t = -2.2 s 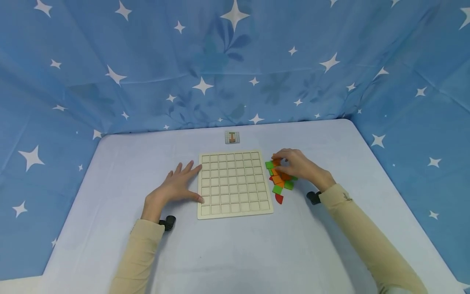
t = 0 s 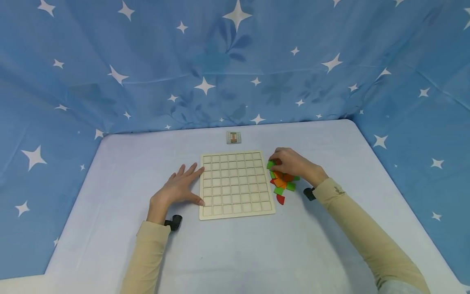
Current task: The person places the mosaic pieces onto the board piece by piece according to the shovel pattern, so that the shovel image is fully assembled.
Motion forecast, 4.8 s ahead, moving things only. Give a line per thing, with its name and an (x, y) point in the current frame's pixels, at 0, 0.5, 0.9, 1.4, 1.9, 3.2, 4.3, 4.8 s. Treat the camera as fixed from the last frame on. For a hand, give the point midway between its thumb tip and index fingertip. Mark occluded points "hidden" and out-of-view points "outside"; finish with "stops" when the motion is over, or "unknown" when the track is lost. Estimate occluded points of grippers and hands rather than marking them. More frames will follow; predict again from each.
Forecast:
green square tile: (270, 165) (270, 165) (269, 164) (262, 161) (253, 158) (241, 158) stops
right hand: (273, 167) (274, 167) (273, 166) (266, 162) (256, 160) (243, 159) (243, 159) (249, 157)

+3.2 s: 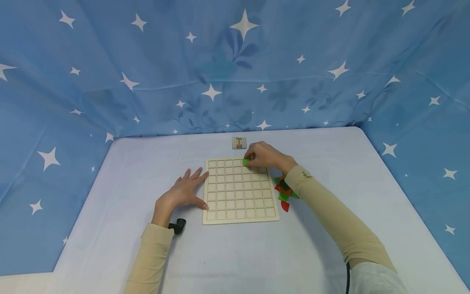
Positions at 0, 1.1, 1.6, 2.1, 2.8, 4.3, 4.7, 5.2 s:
right hand: (248, 164) (248, 164) (254, 162) (265, 165) (278, 178) (283, 181) (283, 179) (278, 173)

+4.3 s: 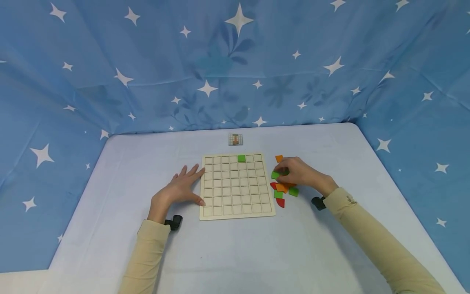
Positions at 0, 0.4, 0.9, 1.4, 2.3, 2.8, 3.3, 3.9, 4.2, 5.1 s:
green square tile: (275, 176) (275, 174) (270, 169) (255, 166) (242, 161) (236, 159) stops
right hand: (279, 178) (279, 175) (274, 169) (260, 167) (245, 161) (239, 160) (237, 160) (235, 161) (237, 161) (250, 164)

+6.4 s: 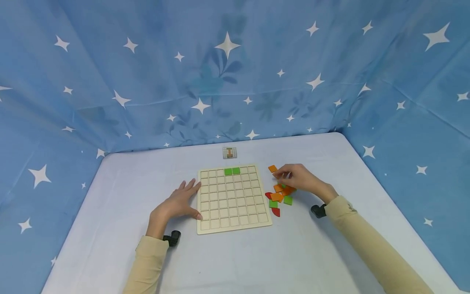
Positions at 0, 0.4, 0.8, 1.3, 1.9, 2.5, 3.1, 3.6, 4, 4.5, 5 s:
green square tile: (283, 185) (283, 185) (282, 186) (284, 185) (284, 185) (283, 184) (272, 178) (262, 176) (254, 175) (243, 173) (236, 173)
right hand: (280, 180) (284, 182) (286, 186) (289, 185) (287, 187) (287, 186) (275, 180) (266, 177) (257, 176) (248, 175) (239, 174)

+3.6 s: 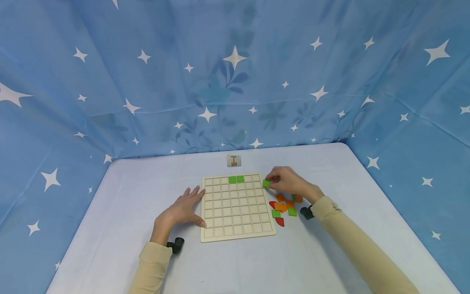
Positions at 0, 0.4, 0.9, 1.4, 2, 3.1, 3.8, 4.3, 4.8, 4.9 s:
green square tile: (267, 184) (258, 182) (247, 180) (240, 180) (234, 180) (224, 179) stops
right hand: (270, 185) (261, 184) (252, 182) (243, 181) (238, 181) (226, 181) (228, 182) (235, 185) (245, 188) (247, 188)

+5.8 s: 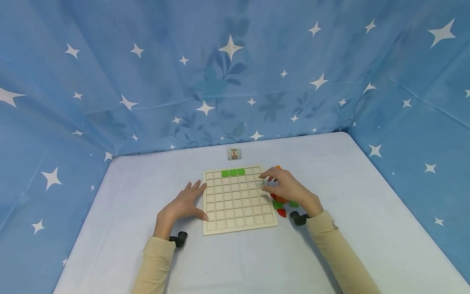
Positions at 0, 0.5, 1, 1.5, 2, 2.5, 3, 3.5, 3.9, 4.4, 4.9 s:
orange square tile: hidden (280, 198) (280, 198) (280, 197) (280, 197) (276, 192) (271, 186) (262, 180) (257, 177) (251, 176) (243, 176)
right hand: (266, 185) (275, 188) (280, 193) (283, 198) (284, 198) (281, 194) (276, 188) (266, 182) (260, 178) (254, 177) (246, 178)

